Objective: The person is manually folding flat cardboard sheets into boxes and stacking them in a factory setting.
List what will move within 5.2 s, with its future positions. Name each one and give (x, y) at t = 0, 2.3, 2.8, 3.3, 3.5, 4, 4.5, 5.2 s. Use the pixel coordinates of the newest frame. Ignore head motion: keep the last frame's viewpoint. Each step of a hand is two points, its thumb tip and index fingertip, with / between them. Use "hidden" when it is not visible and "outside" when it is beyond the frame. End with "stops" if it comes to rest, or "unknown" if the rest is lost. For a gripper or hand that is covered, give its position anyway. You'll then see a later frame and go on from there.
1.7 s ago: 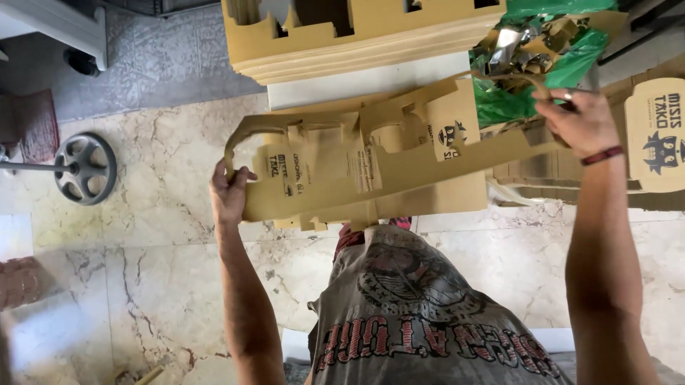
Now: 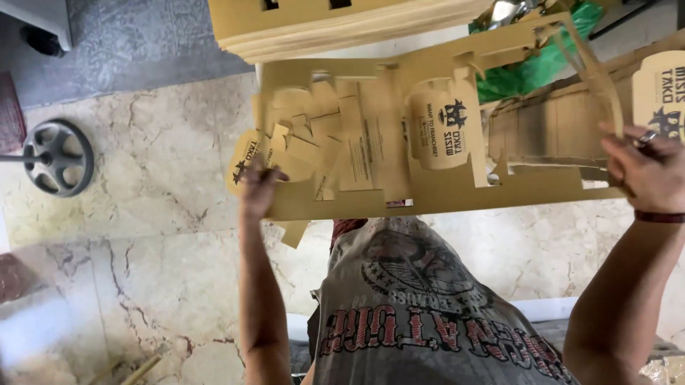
die-cut cardboard offcut frame: (433, 126) (550, 141) (486, 9) outside outside outside outside outside
left hand: (279, 169)/(287, 175) (381, 123)/(371, 94) outside outside outside (258, 47)/outside (257, 87)/(204, 55) (287, 175)/(281, 172)
right hand: (606, 138)/(598, 126) outside unknown

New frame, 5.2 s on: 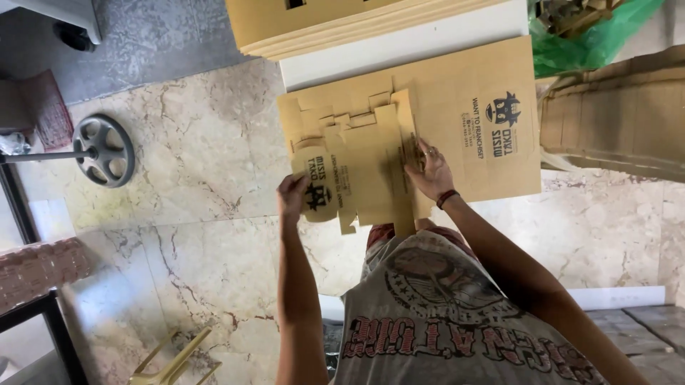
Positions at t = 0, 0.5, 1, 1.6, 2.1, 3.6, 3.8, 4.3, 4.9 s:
bunch of printed flat box blanks: (359, 166) (357, 153) (366, 184) (374, 169) (579, 195) outside outside outside outside
left hand: (310, 176)/(305, 173) (339, 150)/(322, 113) (347, 153)/(345, 135) (330, 156)/(323, 156) (568, 141)/(572, 118) outside outside outside outside
right hand: (406, 167)/(419, 138) (390, 182)/(403, 165) (374, 216)/(377, 220) (415, 208)/(406, 200) (615, 250)/(607, 243) outside outside outside outside

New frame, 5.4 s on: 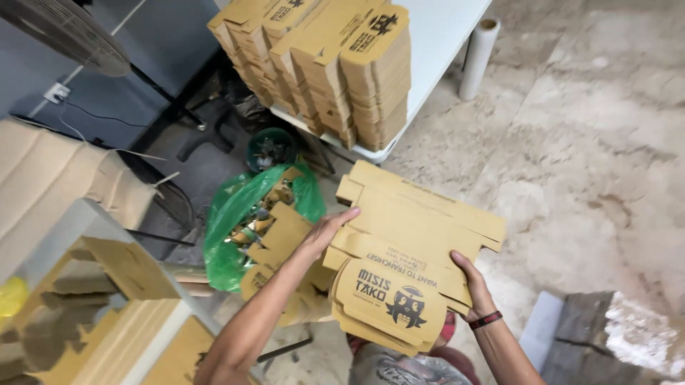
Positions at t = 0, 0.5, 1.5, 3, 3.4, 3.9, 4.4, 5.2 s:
bunch of printed flat box blanks: (412, 257) (516, 119) outside hidden hidden hidden hidden hidden
left hand: (357, 212)/(356, 212) (430, 75)/(430, 87) outside/(297, 9) (417, 192)/(397, 197) (459, 373)/(456, 374) outside outside outside
right hand: (453, 257)/(441, 254) (584, 113)/(561, 113) outside (454, 84)/(449, 89) (465, 222)/(461, 214) outside (263, 381)/(277, 366) (264, 375)/(282, 371)

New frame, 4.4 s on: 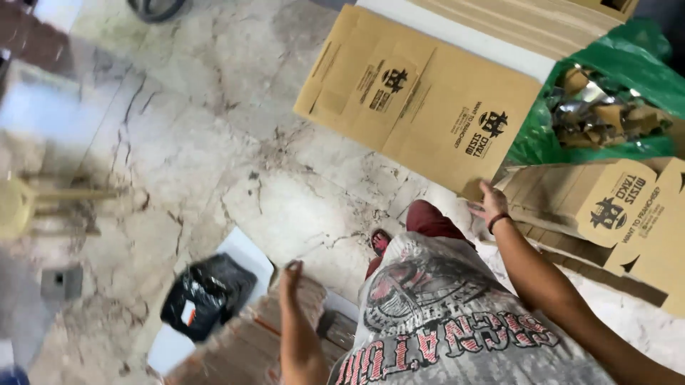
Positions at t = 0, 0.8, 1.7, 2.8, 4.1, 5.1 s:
printed die-cut cardboard sheet: (417, 102) (413, 94) (420, 87) (420, 83) (413, 88) (424, 90)
left hand: (304, 258)/(300, 263) (308, 90)/(306, 92) (312, 94)/(308, 85) (318, 92)/(311, 91) (296, 103)/(286, 93) (344, 95)/(353, 107)
right hand: (481, 180)/(484, 186) (483, 178)/(481, 193) (484, 175)/(488, 187) (486, 175)/(490, 187) (482, 147)/(491, 164) (479, 149)/(486, 164)

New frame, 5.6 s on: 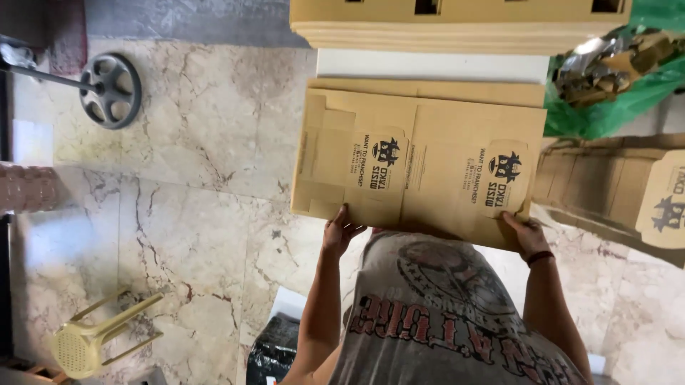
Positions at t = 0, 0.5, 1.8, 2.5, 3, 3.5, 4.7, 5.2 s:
printed die-cut cardboard sheet: (415, 168) (404, 162) (424, 159) (419, 163) (419, 175) (430, 174) (427, 179) (432, 185)
left hand: (343, 205)/(349, 205) (428, 197)/(421, 183) (476, 196)/(497, 174) (431, 133)/(437, 102) (407, 192)/(452, 184) (411, 205)/(457, 206) (450, 209)/(489, 190) (445, 201)/(488, 190)
right hand: (491, 210)/(502, 215) (491, 211)/(503, 223) (506, 128)/(520, 151) (467, 244)/(459, 244) (397, 227)/(393, 231) (405, 230)/(402, 233) (458, 227)/(449, 227) (455, 228)/(443, 249)

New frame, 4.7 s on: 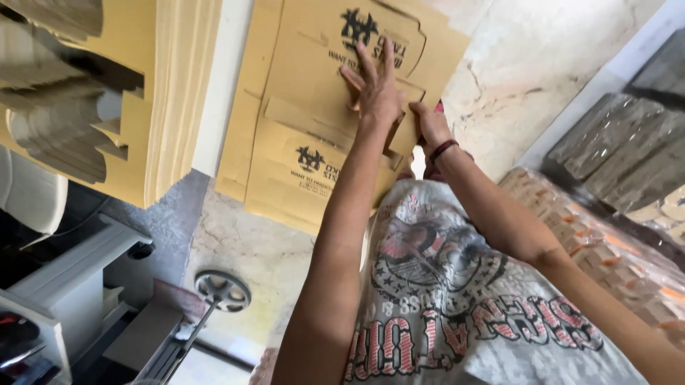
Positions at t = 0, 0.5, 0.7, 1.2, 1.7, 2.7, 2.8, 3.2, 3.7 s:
printed die-cut cardboard sheet: (342, 118) (347, 119) (337, 126) (330, 159) (320, 177) (318, 191) (317, 190) (326, 178) (329, 172)
left hand: (391, 97)/(385, 41) (378, 101)/(383, 45) (372, 98)/(380, 58) (271, 177)/(246, 159) (326, 230)/(316, 193) (319, 216)/(331, 189) (324, 222)/(331, 190) (360, 202)/(332, 165) (357, 201)/(338, 163)
right hand: (410, 103)/(408, 111) (406, 113)/(424, 139) (423, 119)/(418, 133) (354, 234)/(354, 230) (353, 235)/(356, 243) (345, 268)/(347, 251) (347, 268)/(345, 262) (362, 215)/(363, 215) (362, 211)/(361, 206)

